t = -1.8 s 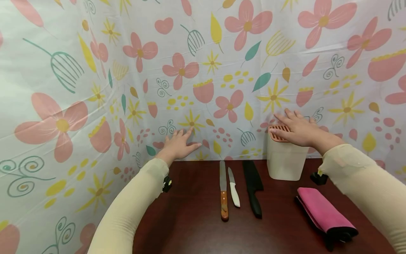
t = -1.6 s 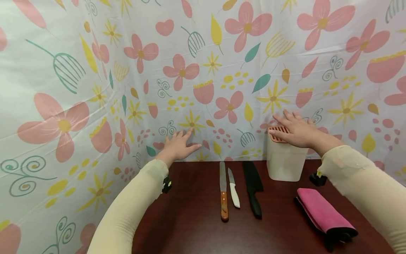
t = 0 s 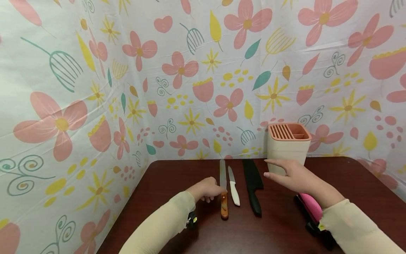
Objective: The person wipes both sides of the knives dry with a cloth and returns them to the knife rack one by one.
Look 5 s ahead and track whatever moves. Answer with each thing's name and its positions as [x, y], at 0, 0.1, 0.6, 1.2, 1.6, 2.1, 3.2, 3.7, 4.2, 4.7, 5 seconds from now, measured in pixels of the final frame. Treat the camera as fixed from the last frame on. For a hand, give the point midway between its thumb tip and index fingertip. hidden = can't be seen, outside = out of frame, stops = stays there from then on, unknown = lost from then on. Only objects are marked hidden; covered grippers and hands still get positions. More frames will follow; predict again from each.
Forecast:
wooden-handled knife: [223, 189] [223, 189] [223, 189] [222, 187] [220, 186] [219, 185] [220, 183] [221, 182] [219, 182] [218, 179] [222, 177]
pink cloth with black trim: [313, 208] [313, 208] [313, 208] [313, 208] [313, 208] [325, 213] hidden [311, 196] [310, 189] [302, 176] [285, 158]
left hand: [227, 193] [229, 196] [231, 197] [229, 196] [228, 195] [230, 192] [229, 189] [230, 188] [229, 188] [230, 186] [234, 185]
right hand: [271, 168] [273, 170] [283, 173] [292, 173] [306, 179] [316, 202] unknown

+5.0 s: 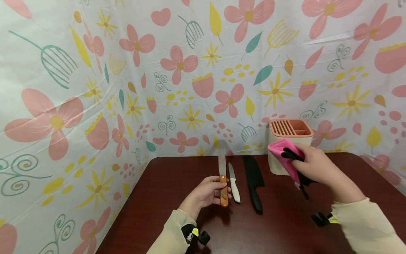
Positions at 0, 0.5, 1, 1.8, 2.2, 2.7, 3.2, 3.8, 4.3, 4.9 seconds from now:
wooden-handled knife: [223, 174] [230, 174] [233, 175] [229, 171] [232, 167] [233, 169] stops
pink cloth with black trim: [288, 157] [261, 142] [232, 130] [224, 137] [227, 136] [229, 145] [231, 153] [230, 165] [231, 169] [235, 168]
left hand: [234, 182] [242, 184] [246, 185] [241, 180] [244, 175] [245, 177] stops
right hand: [296, 155] [270, 137] [242, 129] [234, 136] [236, 134] [240, 143] [242, 153] [241, 163] [242, 168] [245, 164]

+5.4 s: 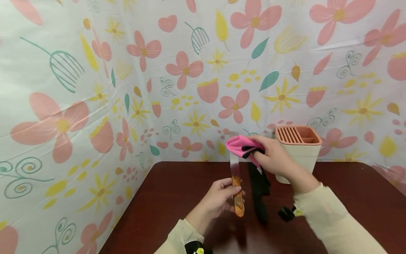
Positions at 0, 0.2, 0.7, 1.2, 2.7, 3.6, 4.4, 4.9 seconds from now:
pink cloth with black trim: [244, 149] [238, 135] [229, 137] [231, 141] [236, 174] [241, 178] [244, 180] [253, 175]
right hand: [255, 145] [247, 133] [239, 135] [240, 141] [244, 173] [250, 178] [252, 177] [261, 170]

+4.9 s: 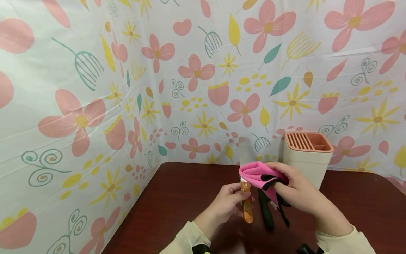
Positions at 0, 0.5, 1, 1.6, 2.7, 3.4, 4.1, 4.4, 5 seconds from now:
wooden-handled knife: [246, 181] [245, 181] [247, 181] [246, 182] [243, 181] [243, 182] [243, 180] [242, 178] [238, 173]
pink cloth with black trim: [262, 179] [258, 146] [248, 134] [241, 139] [242, 159] [243, 177] [247, 177] [249, 179] [243, 186]
left hand: [259, 191] [259, 191] [260, 191] [259, 193] [257, 192] [256, 193] [253, 186] [250, 182] [250, 184]
right hand: [270, 174] [265, 143] [257, 133] [252, 139] [252, 159] [252, 176] [257, 176] [258, 177] [255, 186]

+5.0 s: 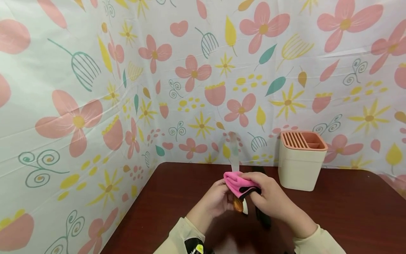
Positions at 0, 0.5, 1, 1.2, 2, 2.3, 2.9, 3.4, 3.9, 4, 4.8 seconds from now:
pink cloth with black trim: [240, 185] [238, 200] [241, 211] [245, 207] [241, 184] [237, 188] [237, 199] [240, 203] [250, 189] [251, 183] [240, 185]
left hand: [247, 182] [242, 178] [243, 180] [244, 181] [247, 183] [245, 180] [240, 178] [239, 177] [241, 176] [243, 177] [247, 185]
right hand: [252, 185] [251, 197] [252, 205] [254, 201] [252, 183] [250, 188] [250, 197] [252, 201] [257, 186] [259, 181] [248, 185]

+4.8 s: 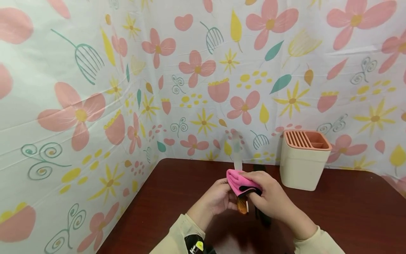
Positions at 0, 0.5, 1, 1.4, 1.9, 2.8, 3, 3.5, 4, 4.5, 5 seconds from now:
wooden-handled knife: [239, 169] [233, 171] [232, 171] [228, 170] [226, 170] [230, 174] [229, 174] [234, 175] [236, 173] stops
pink cloth with black trim: [242, 183] [239, 197] [238, 208] [240, 217] [244, 213] [247, 209] [245, 209] [253, 190] [251, 140] [235, 132] [233, 139]
left hand: [249, 184] [245, 178] [241, 176] [237, 173] [238, 175] [239, 179] [238, 179] [243, 180] stops
right hand: [250, 183] [249, 196] [247, 203] [248, 213] [253, 211] [256, 207] [256, 206] [262, 186] [257, 138] [245, 131] [241, 137]

